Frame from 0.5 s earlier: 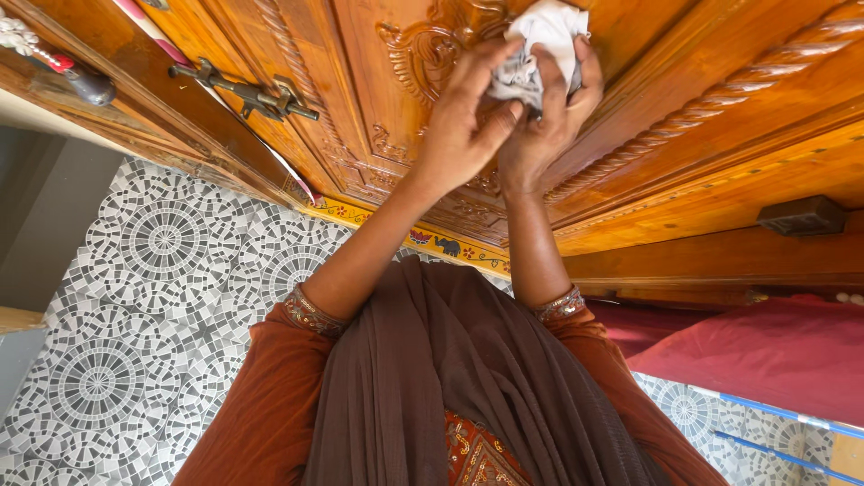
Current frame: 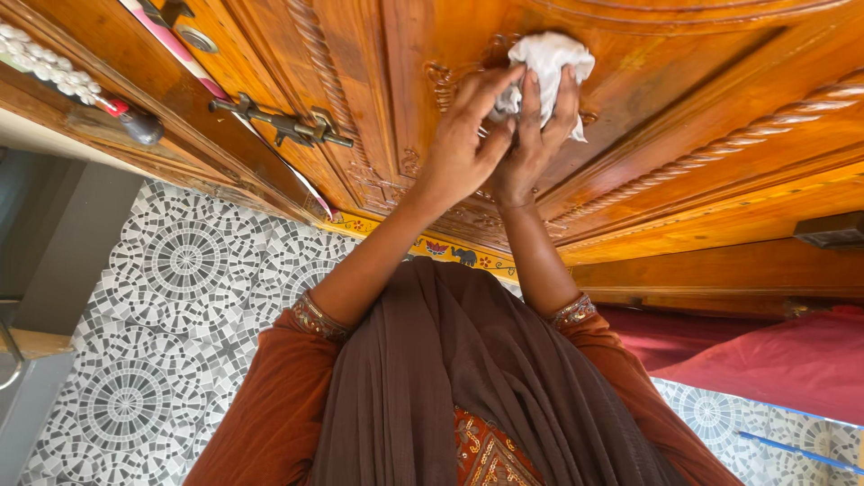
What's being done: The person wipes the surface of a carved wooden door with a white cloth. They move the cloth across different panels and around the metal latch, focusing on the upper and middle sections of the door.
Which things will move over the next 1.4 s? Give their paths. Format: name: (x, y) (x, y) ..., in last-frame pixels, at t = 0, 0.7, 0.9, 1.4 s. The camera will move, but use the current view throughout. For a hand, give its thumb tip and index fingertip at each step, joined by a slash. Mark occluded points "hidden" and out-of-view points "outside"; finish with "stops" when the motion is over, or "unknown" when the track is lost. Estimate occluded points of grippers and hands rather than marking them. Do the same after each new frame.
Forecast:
white cloth: (547, 70) (474, 22) (476, 36) (376, 9)
left hand: (505, 127)/(513, 72) (451, 97)/(444, 36) (446, 101)/(441, 42) (346, 71)/(342, 15)
right hand: (511, 106)/(527, 71) (460, 63)/(461, 32) (458, 67)/(460, 35) (364, 71)/(358, 11)

